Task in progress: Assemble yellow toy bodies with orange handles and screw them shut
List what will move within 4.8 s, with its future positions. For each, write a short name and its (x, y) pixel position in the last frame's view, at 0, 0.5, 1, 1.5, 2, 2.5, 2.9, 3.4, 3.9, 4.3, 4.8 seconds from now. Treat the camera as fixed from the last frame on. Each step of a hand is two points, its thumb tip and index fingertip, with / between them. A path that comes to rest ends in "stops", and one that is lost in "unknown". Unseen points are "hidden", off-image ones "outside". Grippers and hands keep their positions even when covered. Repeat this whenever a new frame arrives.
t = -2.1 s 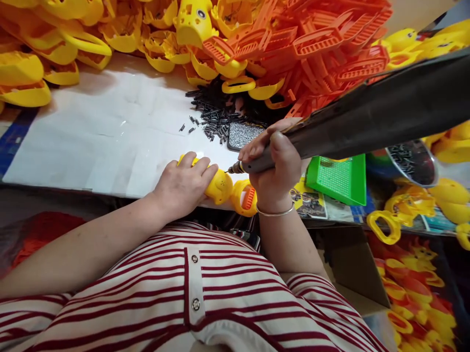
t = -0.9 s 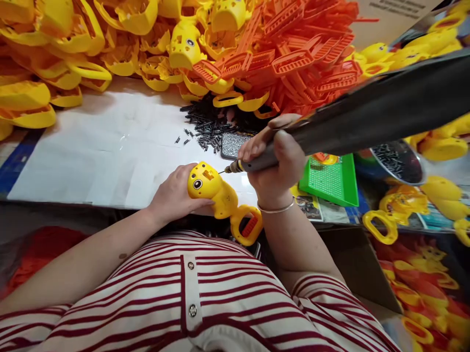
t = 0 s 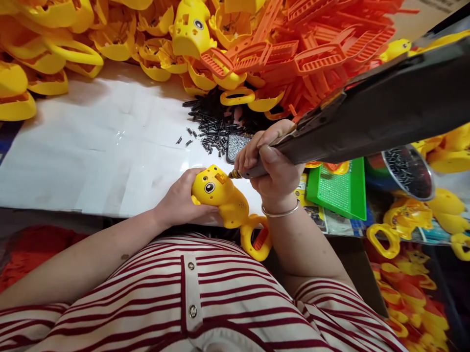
dark electric screwdriver: (360, 117) (349, 118) (383, 124) (339, 76) (356, 104) (362, 179) (351, 196) (349, 160) (447, 228) stops
assembled yellow animal toy: (231, 206) (232, 207) (233, 208) (234, 207) (233, 206) (230, 208) (232, 210) (232, 203) (214, 200) (210, 200) (211, 197)
left hand: (218, 206)/(206, 170) (219, 208)/(208, 171) (217, 207)/(209, 172) (221, 209)/(213, 175) (220, 206)/(212, 173) (220, 205)/(209, 169) (225, 209)/(215, 172) (220, 201)/(213, 165) (195, 198)/(190, 162) (189, 197)/(190, 187) (194, 194)/(189, 186)
right hand: (266, 143)/(262, 147) (262, 152)/(263, 149) (314, 135)/(300, 130) (217, 140)/(228, 142) (257, 131)/(258, 130) (218, 212)/(224, 186) (222, 233)/(230, 209) (241, 216)/(247, 192) unknown

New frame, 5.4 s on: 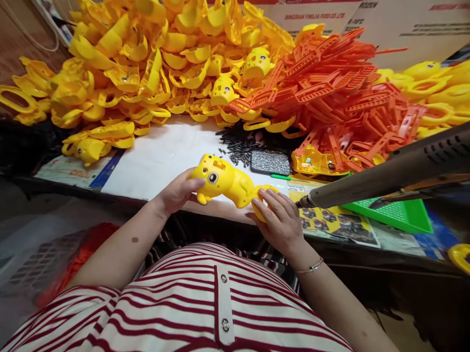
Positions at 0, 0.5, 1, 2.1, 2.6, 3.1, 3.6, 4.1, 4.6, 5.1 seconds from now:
assembled yellow animal toy: (235, 186) (223, 194) (223, 195) hidden hidden hidden hidden hidden hidden hidden
yellow toy half shell: (104, 131) (104, 131) (104, 131) (104, 131) (133, 140) (167, 151) (194, 176) (201, 188) (218, 187) (210, 190)
small black plastic lever: hidden hidden hidden hidden hidden hidden hidden (221, 140) (230, 129) (226, 162)
left hand: (204, 174)/(214, 176) (196, 212)/(196, 169) (197, 209)/(194, 173) (207, 194)/(207, 192) unknown
right hand: (253, 214)/(247, 200) (254, 197)/(261, 196) (248, 202)/(248, 194) unknown

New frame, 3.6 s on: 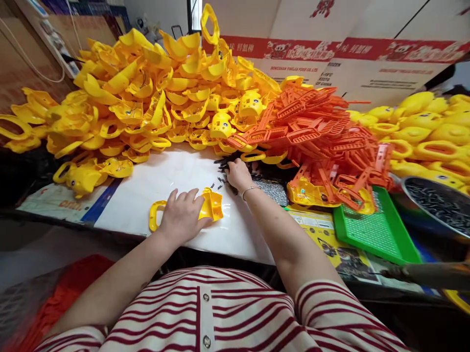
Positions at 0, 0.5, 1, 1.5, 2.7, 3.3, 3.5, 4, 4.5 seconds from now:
yellow toy half shell: (195, 208) (201, 218) (218, 218) (211, 225) (211, 225) (222, 225) (225, 226) (226, 227) (228, 229)
small black plastic lever: hidden hidden hidden (217, 198) (228, 239) (224, 218) (226, 218) (226, 219) hidden
small black plastic lever: hidden (218, 165) (228, 158) (226, 196) (224, 222) (235, 196) stops
left hand: (208, 215)/(200, 201) (193, 231)/(193, 218) (223, 231)/(219, 216) (219, 198)/(215, 198) (231, 233)/(226, 238) (227, 213)/(225, 215) (228, 215)/(226, 218) (227, 216)/(225, 220) (230, 219)/(228, 221)
right hand: (227, 169)/(226, 170) (222, 164)/(221, 164) (224, 156)/(224, 162) (222, 195)/(224, 202) (228, 226)/(214, 216) (240, 193)/(237, 189) (237, 193)/(235, 192) (240, 195)/(237, 194) (236, 197)/(233, 191)

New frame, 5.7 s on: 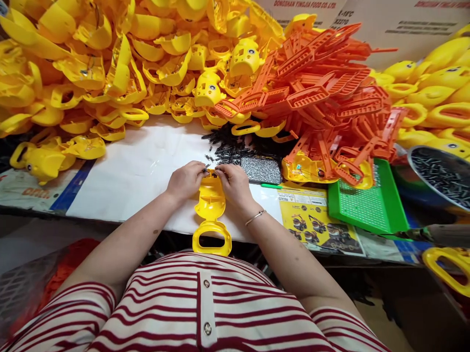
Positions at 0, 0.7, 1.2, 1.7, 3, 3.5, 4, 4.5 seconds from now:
orange plastic pull handle: hidden hidden hidden hidden (211, 206) (215, 197) (233, 194) (233, 193)
left hand: (202, 172)/(207, 171) (204, 171)/(208, 172) (200, 191)/(190, 171) (197, 193)/(186, 177) (203, 189)/(201, 191) (214, 189)/(212, 191) (204, 187)/(204, 163) (205, 185)/(217, 168)
right hand: (215, 169)/(213, 172) (214, 170)/(210, 171) (313, 83)/(304, 88) (420, 108)/(376, 119) (235, 183)/(228, 183) (225, 207)/(213, 185) (237, 200)/(230, 190) (238, 198)/(231, 189)

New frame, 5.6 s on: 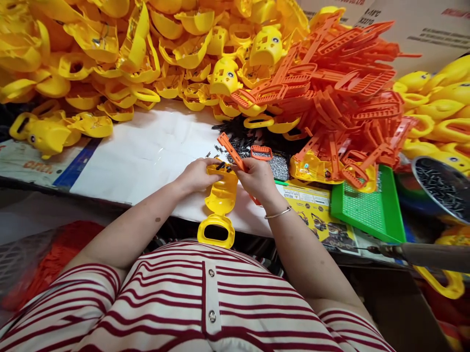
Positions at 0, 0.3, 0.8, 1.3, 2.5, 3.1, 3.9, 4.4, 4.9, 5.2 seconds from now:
orange plastic pull handle: (241, 165) (240, 163) (239, 190) (239, 187) (240, 190) (245, 198) (239, 205) (227, 207) stops
left hand: (220, 177)/(221, 163) (217, 178)/(222, 168) (211, 180)/(213, 164) (210, 182)/(215, 167) (210, 184)/(215, 170) (212, 184)/(215, 169) (213, 187)/(215, 170) (211, 187)/(211, 169) stops
right hand: (233, 167)/(238, 175) (230, 164)/(231, 168) (237, 192)/(235, 181) (237, 188)/(235, 182) (241, 192)/(240, 181) (235, 192)/(235, 201) (229, 197)/(226, 179) (222, 208)/(223, 198) (222, 210)/(222, 202) (224, 213)/(222, 202)

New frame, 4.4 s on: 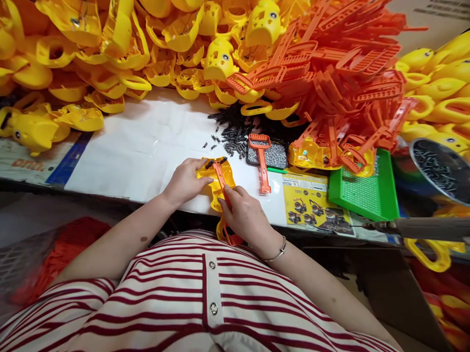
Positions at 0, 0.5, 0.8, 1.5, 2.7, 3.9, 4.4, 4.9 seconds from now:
yellow toy half shell: (220, 195) (219, 195) (220, 195) (186, 184) (189, 182) (188, 184) (186, 186) hidden
small black plastic lever: (209, 164) (209, 164) (209, 164) (174, 148) (168, 144) (166, 145) (162, 148) hidden
small black plastic lever: (221, 160) (221, 160) (221, 160) (188, 144) (182, 140) (181, 143) (176, 144) hidden
orange plastic pull handle: (226, 198) (225, 198) (225, 198) (194, 189) (193, 189) (194, 189) (194, 191) (199, 197)
left hand: (209, 178)/(209, 161) (209, 179)/(209, 161) (210, 179)/(208, 163) (195, 162)/(193, 157) (198, 164)/(196, 155) (201, 163)/(199, 158) (195, 164)/(193, 154) unknown
right hand: (221, 198)/(222, 189) (221, 201)/(221, 193) (223, 204)/(221, 193) (202, 184)/(196, 179) (189, 155)/(192, 151) (199, 160)/(195, 164) (188, 158)/(190, 154) (195, 156)/(196, 165)

